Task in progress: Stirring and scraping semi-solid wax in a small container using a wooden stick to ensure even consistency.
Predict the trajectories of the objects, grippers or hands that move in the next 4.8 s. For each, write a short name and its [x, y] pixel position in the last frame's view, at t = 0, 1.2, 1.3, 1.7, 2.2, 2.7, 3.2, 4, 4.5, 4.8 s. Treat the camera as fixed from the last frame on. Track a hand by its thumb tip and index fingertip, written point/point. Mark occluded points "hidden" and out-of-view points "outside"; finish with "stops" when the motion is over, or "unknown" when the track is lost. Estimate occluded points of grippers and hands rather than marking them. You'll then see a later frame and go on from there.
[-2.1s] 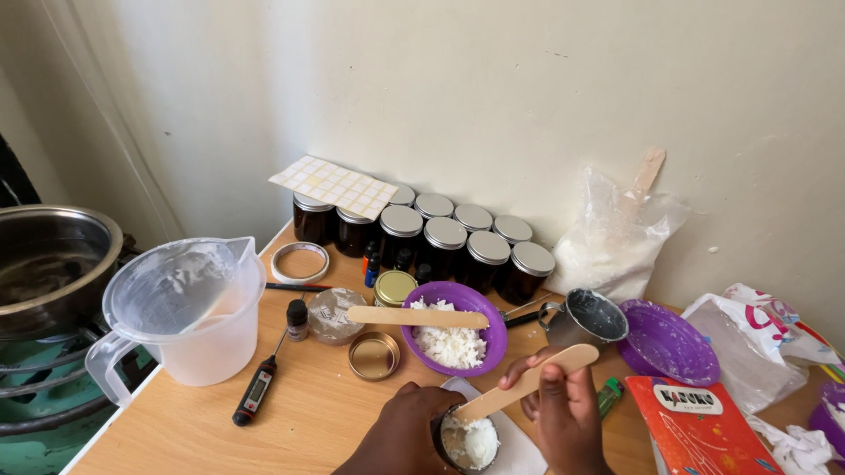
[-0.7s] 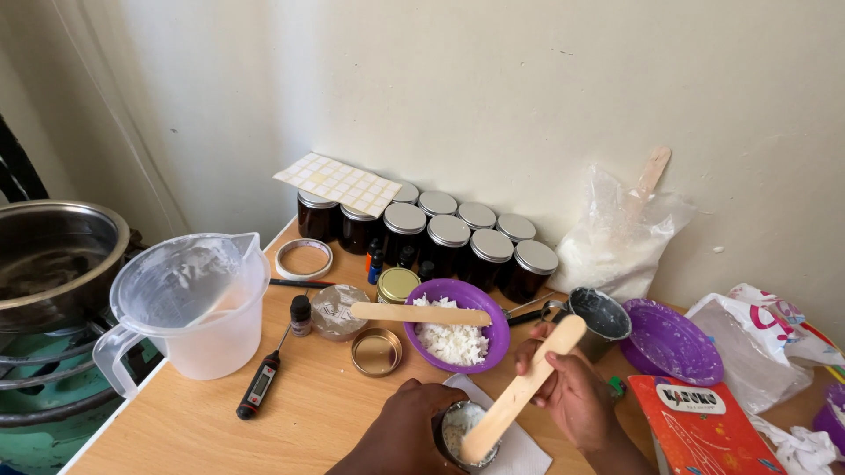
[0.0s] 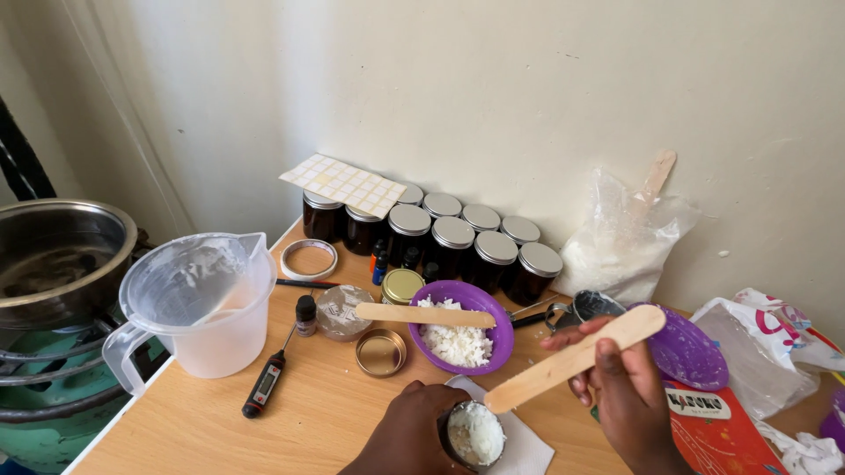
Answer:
wooden stirring stick: [574, 359] [533, 419] [529, 415] [521, 383] [526, 387] [522, 397] [542, 417] [531, 406] [527, 401] [521, 404]
white paper napkin: [512, 446] [507, 453] [506, 454] [508, 460] [496, 474] [499, 471] [495, 470] outside stops
left hand: [472, 474]/[478, 411] outside/[477, 415] [467, 474]/[474, 411] outside/[478, 410] outside/[472, 400] stops
right hand: [604, 345]/[581, 341] [539, 418]/[520, 411] [535, 414]/[514, 407] [526, 374]/[515, 376] [531, 387]/[519, 362] [588, 340]/[556, 379] [557, 388]/[548, 434] [538, 377]/[530, 420] [531, 368]/[528, 412] [521, 372]/[517, 415]

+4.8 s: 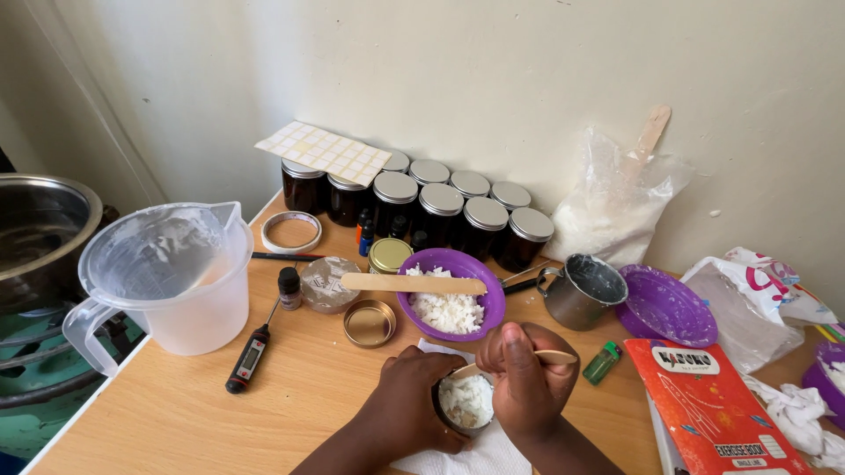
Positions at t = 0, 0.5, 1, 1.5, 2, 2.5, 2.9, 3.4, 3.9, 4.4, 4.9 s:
wooden stirring stick: [512, 363] [511, 348] [521, 352] [557, 350] [525, 379] [525, 373] [536, 364] [532, 365] [531, 362] [527, 358] [522, 355]
left hand: [465, 451]/[470, 369] [466, 453]/[471, 368] [450, 448]/[464, 355] [463, 454]/[470, 371] [458, 448]/[467, 372] [460, 449]/[463, 388] [460, 452]/[469, 367] stops
right hand: [512, 331]/[508, 375] [520, 303]/[520, 349] [539, 300]/[537, 352] [577, 297]/[569, 354] [527, 349]/[518, 391] [525, 341]/[523, 384] [544, 325]/[540, 374] [537, 329]/[535, 374] [537, 321]/[536, 368] [532, 314]/[531, 364] [529, 307]/[528, 352]

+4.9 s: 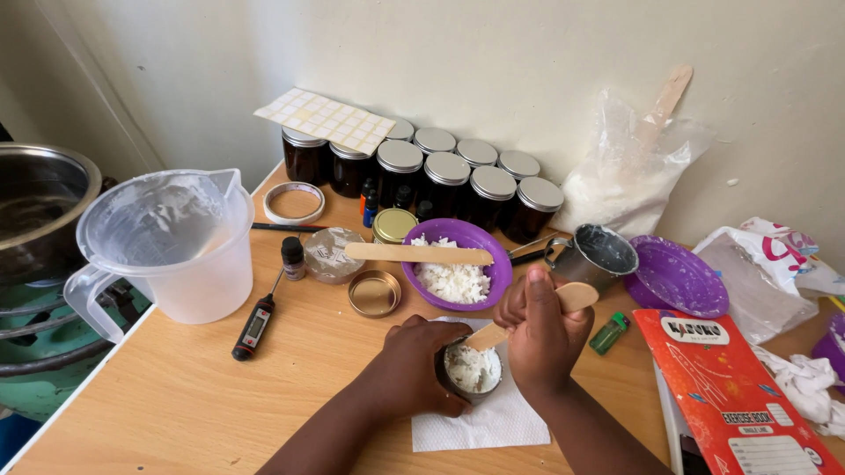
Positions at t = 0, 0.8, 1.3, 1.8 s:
wooden stirring stick: [528, 321] [544, 315] [540, 331] [511, 364]
right hand: [536, 273]/[534, 318] [564, 266]/[554, 317] [544, 295]/[537, 341] [487, 342]/[507, 374]

